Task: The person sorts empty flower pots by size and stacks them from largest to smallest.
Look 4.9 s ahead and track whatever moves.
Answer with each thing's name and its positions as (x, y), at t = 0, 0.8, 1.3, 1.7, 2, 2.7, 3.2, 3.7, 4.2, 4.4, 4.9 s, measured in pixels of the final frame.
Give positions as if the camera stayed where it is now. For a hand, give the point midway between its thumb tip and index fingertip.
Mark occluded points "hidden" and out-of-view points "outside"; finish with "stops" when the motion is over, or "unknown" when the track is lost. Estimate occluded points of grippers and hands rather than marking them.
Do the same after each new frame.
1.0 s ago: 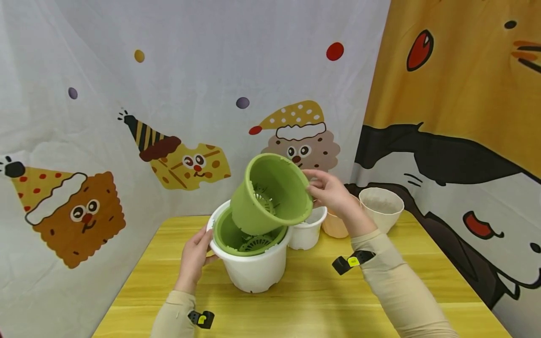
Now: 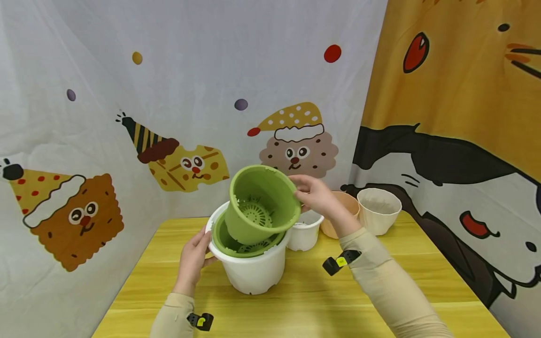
smaller green flower pot: (262, 205) (257, 214) (254, 217) (251, 220) (248, 220) (246, 221) (245, 223) (245, 225) (247, 225) stops
right hand: (292, 186) (284, 195) (281, 199) (277, 200) (275, 201) (271, 203) (270, 203) (270, 205) (271, 204) (271, 204) (270, 199)

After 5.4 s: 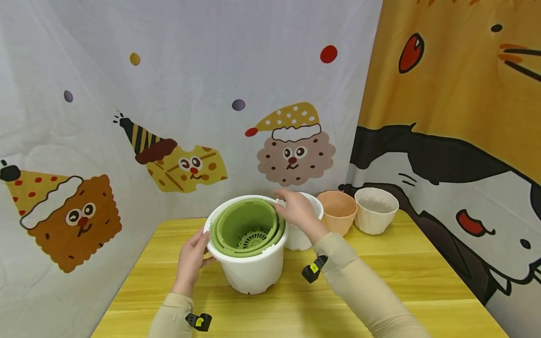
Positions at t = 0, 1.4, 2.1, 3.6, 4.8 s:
right hand: (275, 198) (306, 206) (304, 219) (301, 229) (301, 228)

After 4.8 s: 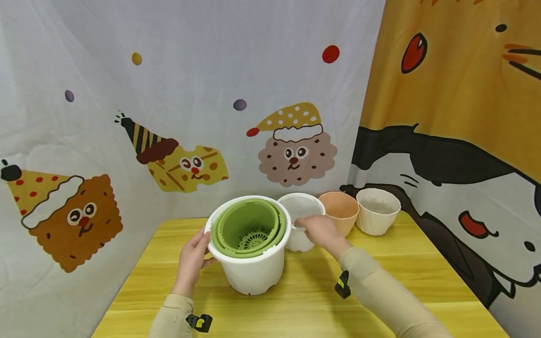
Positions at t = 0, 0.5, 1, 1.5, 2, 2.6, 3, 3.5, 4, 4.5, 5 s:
small white flower pot: (301, 223) (302, 224) (305, 229) (309, 234) (315, 235) (325, 224) (328, 211) (327, 196) (317, 186) (301, 182) (285, 186)
right hand: (302, 228) (304, 228) (308, 230) (317, 232) (329, 230) (341, 219) (345, 207) (347, 193) (338, 185) (325, 183) (312, 184)

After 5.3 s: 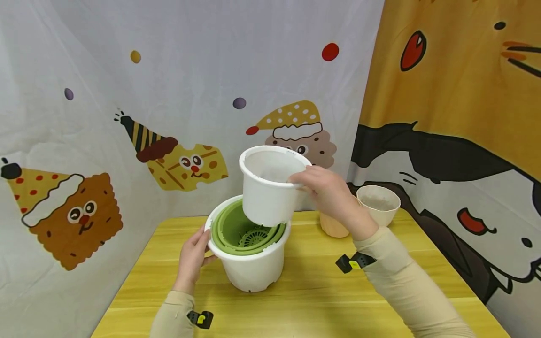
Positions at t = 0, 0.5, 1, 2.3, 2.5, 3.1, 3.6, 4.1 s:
small white flower pot: (272, 185) (258, 189) (248, 195) (243, 210) (242, 212) (244, 215) stops
right hand: (298, 185) (281, 189) (270, 195) (260, 213) (261, 216) (262, 222) stops

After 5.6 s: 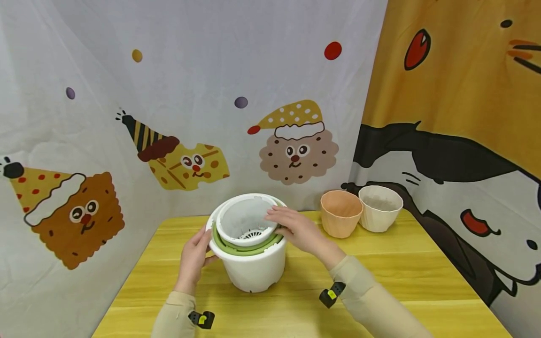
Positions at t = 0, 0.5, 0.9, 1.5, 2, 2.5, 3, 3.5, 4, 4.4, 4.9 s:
right hand: (271, 226) (284, 223) (294, 222) (311, 224) (327, 226) (336, 223) (339, 219) stops

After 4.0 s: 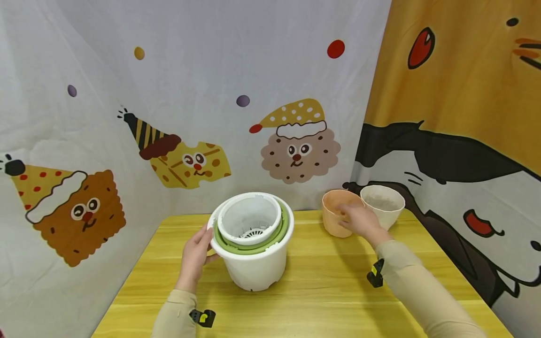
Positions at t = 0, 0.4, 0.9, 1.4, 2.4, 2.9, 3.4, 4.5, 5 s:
peach flower pot: (341, 213) (341, 213) (342, 213) (342, 213) (343, 218) (343, 223) (341, 222) (332, 203) (325, 195)
right hand: (339, 217) (339, 218) (340, 218) (342, 219) (344, 221) (346, 220) (349, 217) (348, 201) (343, 197)

